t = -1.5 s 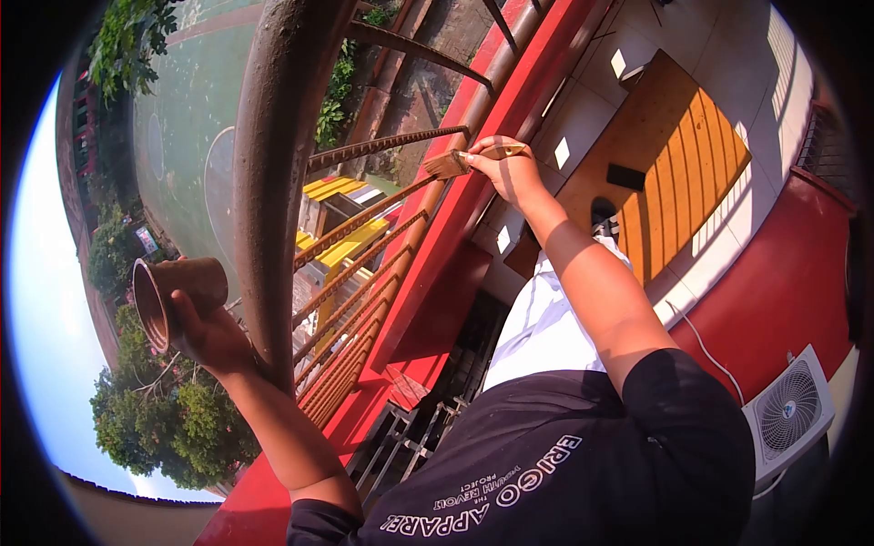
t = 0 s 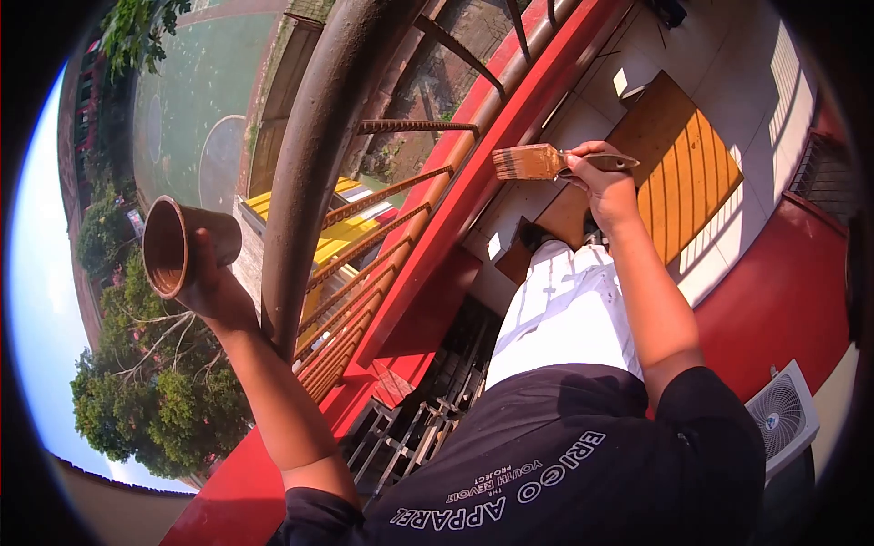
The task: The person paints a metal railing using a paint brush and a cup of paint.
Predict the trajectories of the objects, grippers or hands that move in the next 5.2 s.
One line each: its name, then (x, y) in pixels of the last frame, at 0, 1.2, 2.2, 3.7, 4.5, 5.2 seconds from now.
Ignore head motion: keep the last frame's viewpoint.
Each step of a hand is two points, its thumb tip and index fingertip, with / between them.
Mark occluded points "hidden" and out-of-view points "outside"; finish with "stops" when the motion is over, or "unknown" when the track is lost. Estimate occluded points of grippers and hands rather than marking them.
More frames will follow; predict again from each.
brown paint cup: (188, 246) (156, 249) (169, 235) (112, 152) (137, 99) (188, 34)
wooden-handled paint brush: (560, 162) hidden hidden outside outside hidden
left hand: (196, 229)/(168, 217) (168, 203)/(141, 223) (202, 193)/(155, 215) (133, 98)/(113, 119) (160, 78)/(120, 104) (214, 27)/(161, 38)

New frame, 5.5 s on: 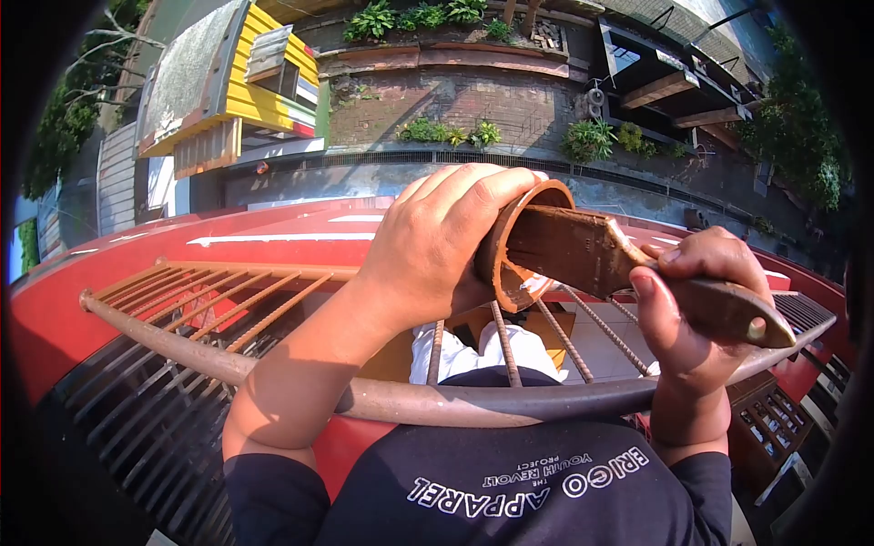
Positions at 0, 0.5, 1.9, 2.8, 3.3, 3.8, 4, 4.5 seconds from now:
brown paint cup: (526, 246) (532, 255) (381, 134) (305, 126) hidden hidden hidden hidden
wooden-handled paint brush: (631, 269) (622, 279) (510, 201) (459, 239) (469, 255) (474, 266) (477, 265) (473, 254)
left hand: (535, 277)/(541, 177) (532, 281)/(547, 190) (382, 163)/(309, 71) (283, 126)/(271, 91) unknown
right hand: (625, 281)/(666, 265) (596, 282)/(633, 267) (513, 183)/(518, 182) (457, 236)/(462, 237) (468, 256)/(470, 253) (477, 269)/(478, 261) (480, 273)/(476, 267) (470, 256)/(475, 250)

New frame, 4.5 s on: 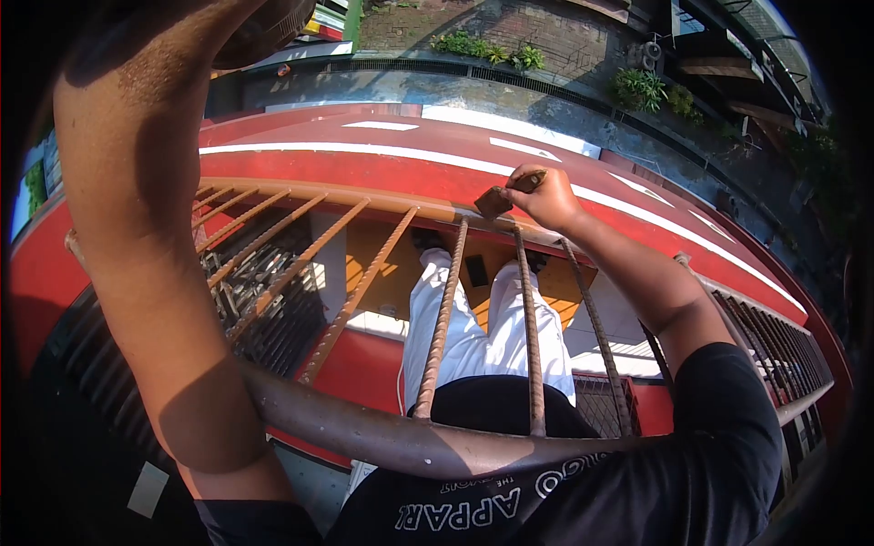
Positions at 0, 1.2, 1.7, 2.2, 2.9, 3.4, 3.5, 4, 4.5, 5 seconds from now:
wooden-handled paint brush: (508, 195) (545, 189) (520, 200) (530, 180) (536, 180) (592, 203) (559, 193) (635, 203) (631, 213) (584, 205)
right hand: (504, 197)/(511, 191) (543, 188)/(546, 185) (516, 199)/(521, 195) (524, 173)/(528, 171) (536, 172)/(540, 174) (593, 201)/(596, 200) (558, 193)/(558, 189) (633, 204)/(637, 202) (630, 209)/(634, 206) (586, 196)/(589, 196)

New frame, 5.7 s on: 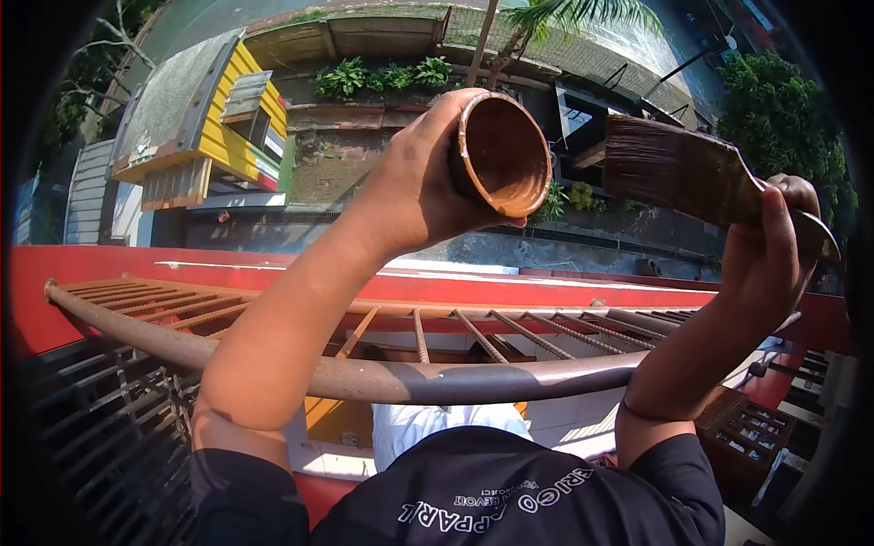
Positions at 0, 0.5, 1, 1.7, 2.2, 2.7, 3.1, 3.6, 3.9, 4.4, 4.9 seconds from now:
brown paint cup: (498, 157) (533, 216) (533, 220) (504, 159) (442, 91) (377, 113) (384, 125) (367, 124) (380, 125) (371, 129) hidden
wooden-handled paint brush: (724, 184) (636, 217) (616, 209) (660, 174) (593, 143) (508, 262) (550, 279) (524, 275) (457, 271) (559, 275) (564, 280)
left hand: (514, 220)/(496, 96) (534, 255)/(544, 159) (532, 255)/(545, 161) (527, 210)/(501, 103) (490, 157)/(440, 56) (405, 98)/(369, 46) (414, 91)/(384, 61) (403, 82)/(373, 43) (413, 97)/(383, 57) (403, 86)/(374, 56) (396, 96)/(365, 53)
right hand: (764, 195)/(772, 181) (624, 205)/(653, 200) (591, 204)/(616, 198) (687, 158)/(695, 150) (608, 124)/(605, 125) (504, 253)/(507, 252) (549, 274)/(552, 272) (522, 269)/(524, 271) (455, 268)/(458, 268) (555, 274)/(559, 272) (560, 273)/(564, 272)

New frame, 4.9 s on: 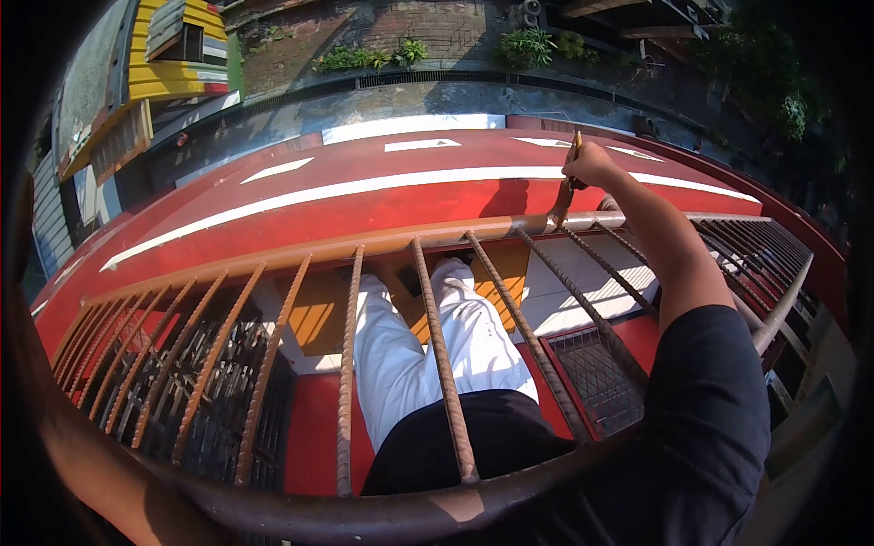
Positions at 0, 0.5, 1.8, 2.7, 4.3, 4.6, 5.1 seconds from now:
wooden-handled paint brush: (568, 180) (541, 178) (557, 177) (506, 163) hidden (778, 357) (786, 318)
right hand: (563, 170)/(569, 168) (537, 170)/(542, 168) (553, 171)/(556, 168) (501, 161)/(507, 154) unknown

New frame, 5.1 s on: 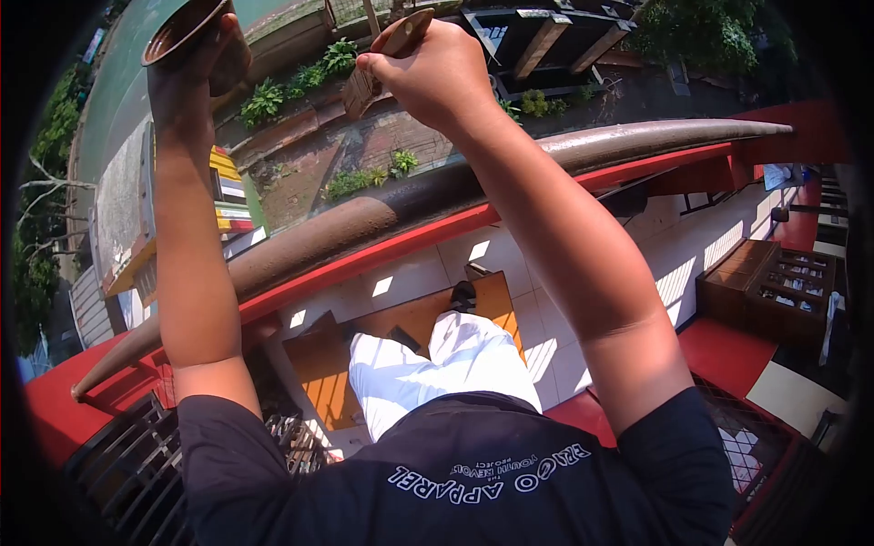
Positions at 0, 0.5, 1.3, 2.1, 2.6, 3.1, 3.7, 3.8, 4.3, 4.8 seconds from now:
brown paint cup: (198, 41) (233, 42) (285, 49) (321, 60) (319, 62) (298, 59) (279, 51) (269, 49) (226, 76) (222, 85)
wooden-handled paint brush: (382, 61) (397, 61) outside (349, 6) (345, 13) outside outside (430, 4) (452, 114) (489, 156)
left hand: (225, 26)/(201, 9) (280, 31)/(248, 2) (321, 78)/(269, 22) (340, 86)/(308, 26) (334, 88)/(306, 27) (322, 82)/(278, 32) (309, 70)/(255, 31) (304, 64)/(249, 31) (254, 84)/(227, 76) (248, 89)/(213, 68)
right hand: (363, 62)/(382, 55) (383, 64)/(391, 58) outside (332, 25)/(353, 7) (327, 32)/(347, 10) outside outside outside (445, 101)/(451, 104) (479, 148)/(487, 150)

